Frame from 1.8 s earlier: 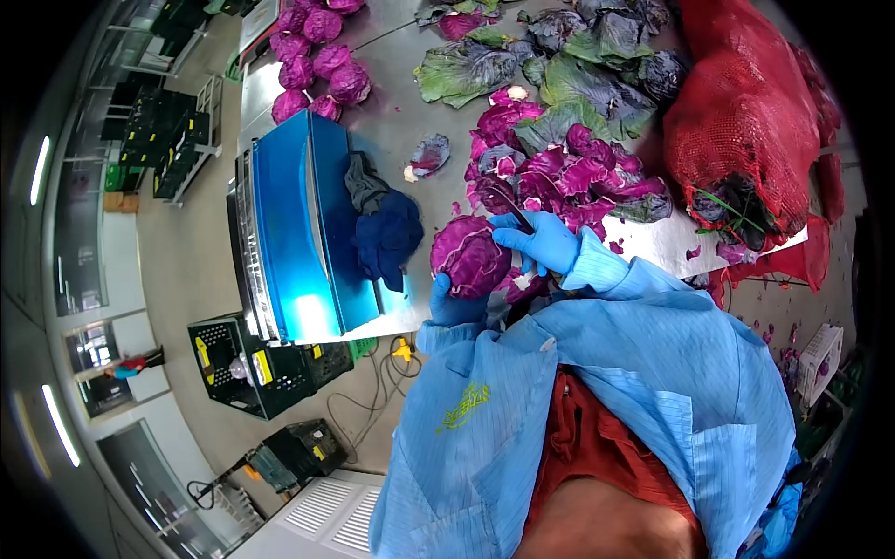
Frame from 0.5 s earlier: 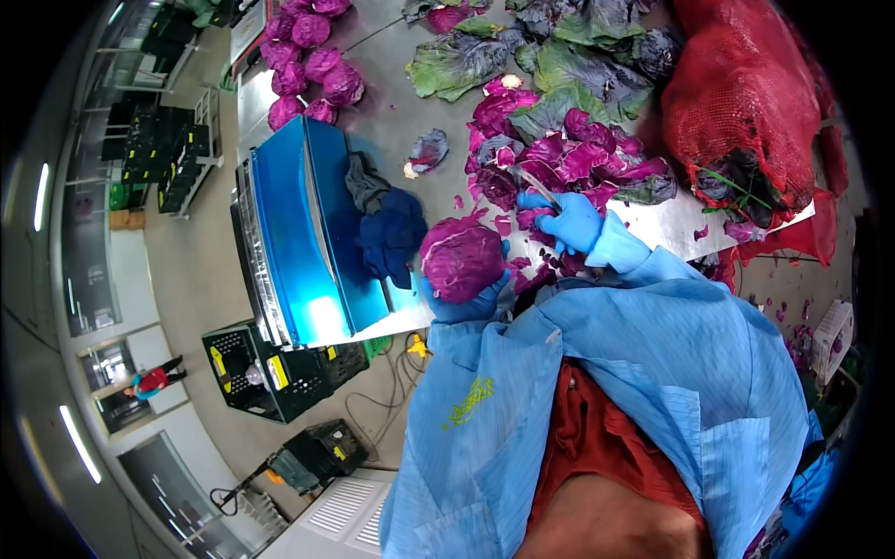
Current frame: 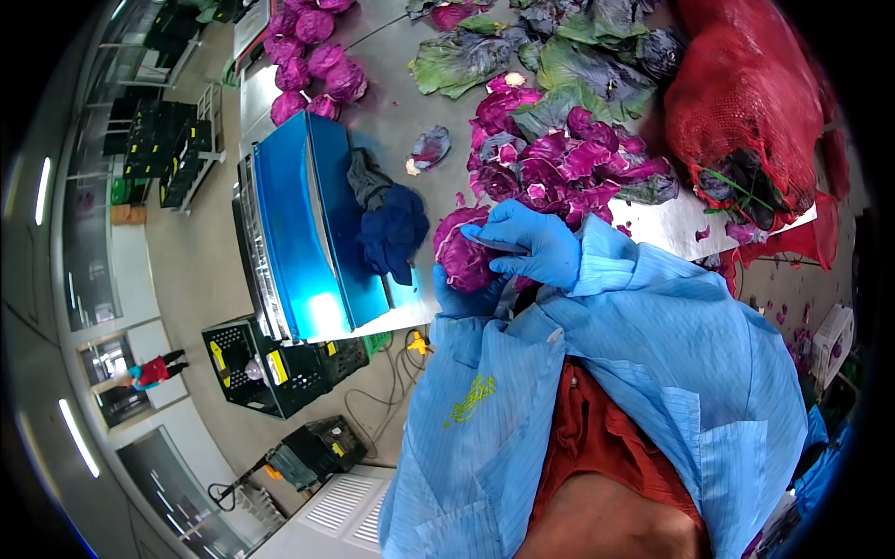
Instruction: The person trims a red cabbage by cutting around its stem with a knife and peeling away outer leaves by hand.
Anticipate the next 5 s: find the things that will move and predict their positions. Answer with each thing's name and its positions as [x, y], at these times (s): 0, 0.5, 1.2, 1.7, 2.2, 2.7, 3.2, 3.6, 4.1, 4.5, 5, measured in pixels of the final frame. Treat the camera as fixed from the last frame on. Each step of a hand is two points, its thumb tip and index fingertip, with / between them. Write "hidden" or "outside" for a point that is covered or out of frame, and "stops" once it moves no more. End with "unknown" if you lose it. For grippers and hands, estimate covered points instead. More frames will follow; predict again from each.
curved knife with wooden handle: [501, 246] [520, 243] [548, 229] [504, 225] [526, 254] [524, 235] [508, 235] [517, 232] [532, 214] [539, 222] [537, 229]
left hand: [433, 260]/[469, 231] [442, 262]/[479, 230] [419, 251]/[448, 220] [426, 258]/[469, 229] [438, 252]/[481, 226] [428, 257]/[469, 223] [437, 251]/[477, 223] [452, 250]/[458, 226] [453, 250]/[457, 226] [450, 252]/[468, 227] [452, 251]/[475, 234]
right hand: [500, 266]/[470, 231] [511, 261]/[510, 248] [530, 262]/[513, 225] [491, 255]/[478, 231] [519, 268]/[511, 261] [510, 259]/[492, 209] [491, 247]/[484, 220] [497, 247]/[483, 207] [497, 249]/[490, 226] [501, 258]/[482, 235] [508, 265]/[490, 255]

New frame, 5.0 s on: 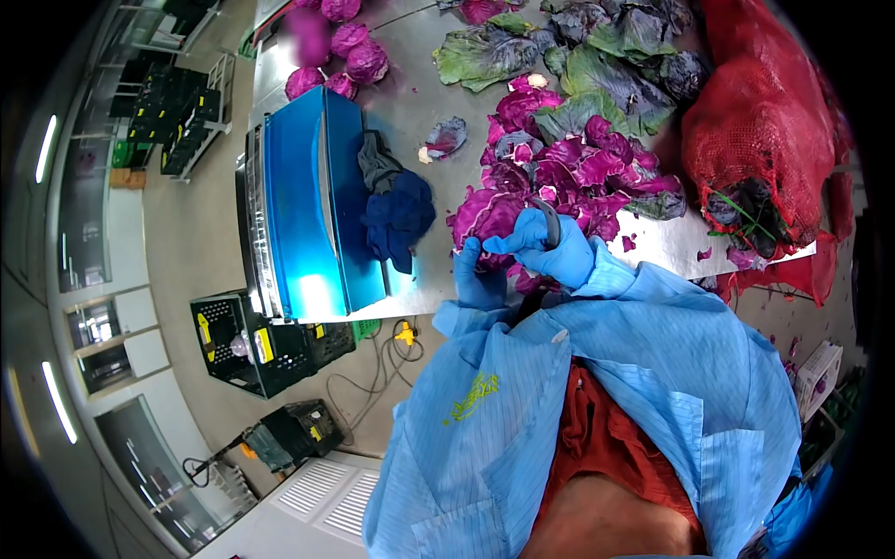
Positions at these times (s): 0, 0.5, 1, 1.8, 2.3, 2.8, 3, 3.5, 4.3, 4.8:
red cabbage head: [487, 229] [486, 227] [495, 227] [504, 238] [506, 245] [505, 240] [506, 241] [507, 239] [508, 248] [509, 252]
curved knife with wooden handle: [552, 229] [529, 237] [535, 260] [534, 232] [528, 223] [523, 216] [523, 217] [568, 198] [540, 240] [550, 240]
left hand: [462, 242]/[485, 228] [478, 238]/[462, 221] [459, 228]/[494, 215] [472, 231]/[501, 216] [491, 233]/[497, 234] [520, 253]/[486, 226] [520, 254]/[487, 226] [503, 243]/[484, 224] [493, 247]/[494, 235] [496, 252]/[491, 237]
right hand: [519, 262]/[503, 250] [509, 253]/[508, 227] [523, 263]/[518, 259] [518, 249]/[506, 204] [513, 241]/[521, 227] [517, 232]/[526, 224] [515, 239]/[520, 228] [536, 201]/[542, 198] [526, 247]/[520, 228] [531, 240]/[534, 233]

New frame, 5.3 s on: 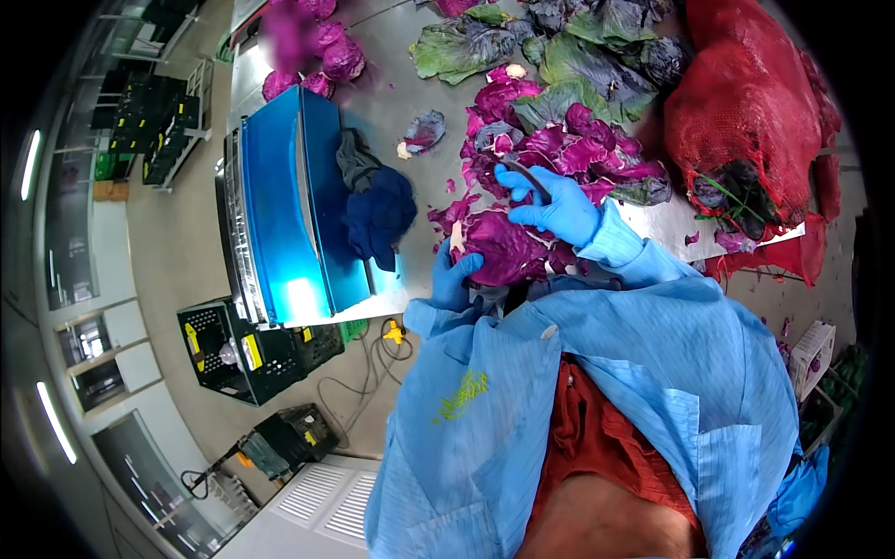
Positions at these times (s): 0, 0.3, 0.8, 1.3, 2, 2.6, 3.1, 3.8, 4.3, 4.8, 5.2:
red cabbage head: [491, 247] [502, 263] [499, 258] [491, 243] [466, 235] [472, 237] [481, 243] [486, 258] [487, 240] stops
curved knife with wooden handle: [540, 190] [514, 226] [531, 182] [525, 204] [510, 223] [499, 241] [513, 231] [547, 129] [520, 221] [518, 248] [543, 168]
left hand: [479, 258]/[468, 228] [486, 277]/[480, 232] [473, 283]/[475, 226] [452, 240]/[482, 225] [419, 236]/[465, 214] [431, 238]/[476, 217] [436, 238]/[485, 224] [439, 244]/[477, 226] [448, 244]/[483, 213] [456, 247]/[470, 222] [462, 256]/[479, 220]
right hand: [511, 217]/[501, 174] [500, 245]/[489, 229] [508, 207]/[502, 192] [501, 210]/[508, 209] [489, 243]/[487, 188] [502, 234]/[490, 185] [511, 224]/[516, 214] [540, 141]/[545, 122] [506, 229]/[493, 197] [509, 239]/[493, 211] [523, 179]/[525, 148]

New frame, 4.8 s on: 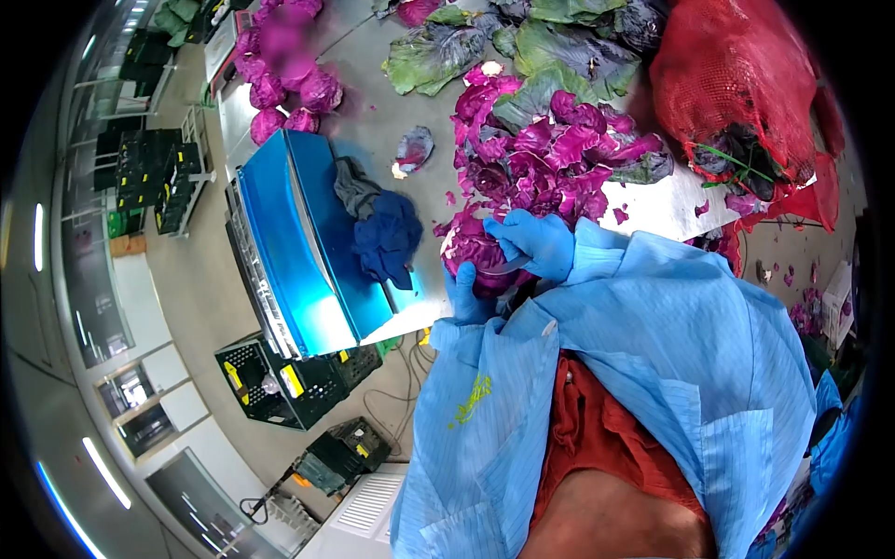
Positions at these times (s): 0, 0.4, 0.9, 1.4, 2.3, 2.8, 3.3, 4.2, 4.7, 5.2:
curved knife with wooden handle: [515, 263] [528, 176] [513, 244] [514, 240] [509, 250] [520, 250] [540, 233] [518, 248] [527, 215] [512, 244]
left hand: [458, 267]/[472, 236] [462, 279]/[478, 235] [476, 278]/[438, 238] [488, 283]/[439, 235] [470, 274]/[441, 235] [485, 276]/[434, 234] [485, 285]/[441, 235] [495, 283]/[438, 240] [475, 281]/[447, 238] [491, 277]/[443, 238]
right hand: [506, 254]/[483, 232] [510, 191]/[506, 159] [503, 263]/[482, 232] [500, 258]/[500, 244] [497, 270]/[478, 222] [510, 265]/[496, 239] [522, 251]/[510, 233] [506, 265]/[503, 250] [508, 237]/[488, 179] [500, 255]/[483, 234]

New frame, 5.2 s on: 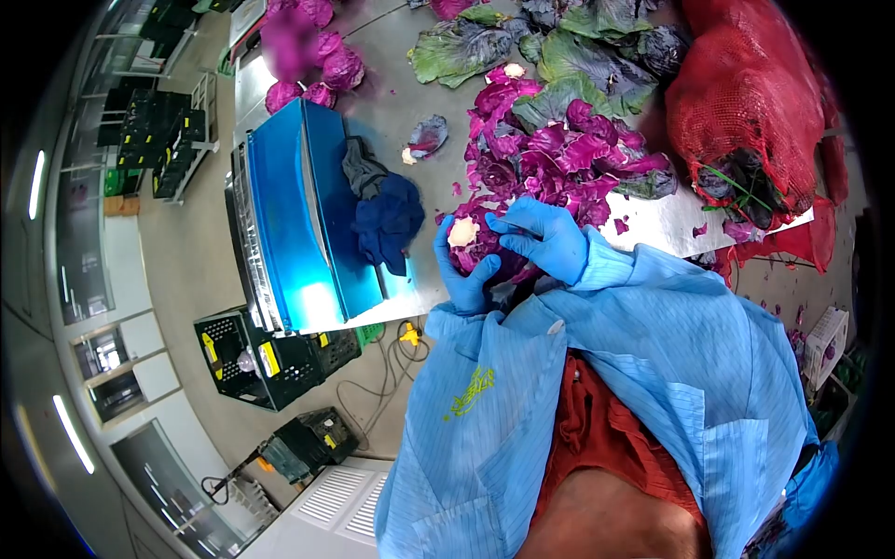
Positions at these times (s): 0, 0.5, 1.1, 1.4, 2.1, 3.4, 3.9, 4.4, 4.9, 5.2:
curved knife with wooden handle: [522, 231] [528, 232] [519, 240] [522, 244] [540, 229] [534, 226] [526, 238] [542, 228] stops
left hand: [496, 263]/[450, 220] [506, 263]/[464, 220] [480, 253]/[458, 225] [485, 257]/[452, 225] [498, 263]/[459, 223] [502, 257]/[464, 222] [484, 248]/[461, 221] [488, 253]/[465, 219] stops
right hand: [508, 240]/[494, 217] [517, 241]/[504, 225] [508, 252]/[491, 211] [511, 254]/[500, 224] [512, 240]/[511, 230] [519, 233]/[521, 226] [512, 256]/[497, 212] [513, 247]/[510, 225] stops

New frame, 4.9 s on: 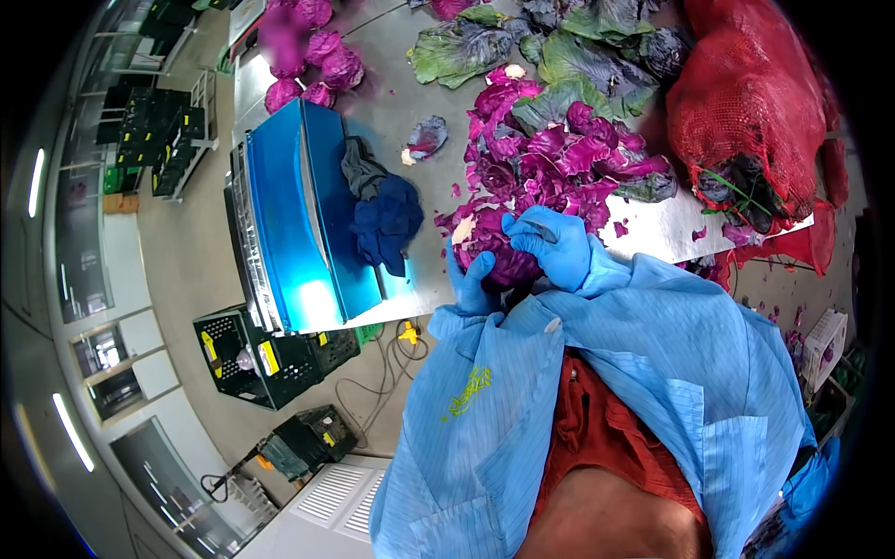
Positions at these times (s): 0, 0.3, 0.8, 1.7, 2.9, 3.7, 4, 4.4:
red cabbage head: [494, 247] [494, 248] [494, 254] [492, 256] [463, 226] [487, 200] [505, 194] [516, 205]
curved knife with wooden handle: [541, 232] [542, 232] [526, 239] [535, 180] [559, 201] [578, 183] [591, 182] [577, 187]
left hand: [487, 259]/[470, 221] [488, 260]/[470, 221] [491, 266]/[465, 228] [469, 275]/[477, 227] [428, 226]/[468, 202] [447, 199]/[499, 176] [462, 192]/[511, 174] [494, 201]/[501, 179]
right hand: [514, 243]/[508, 227] [517, 237]/[510, 227] [504, 253]/[497, 223] [511, 197]/[506, 179] [538, 211]/[524, 219] [555, 190]/[547, 207] [567, 188]/[559, 197] [547, 195]/[548, 173]

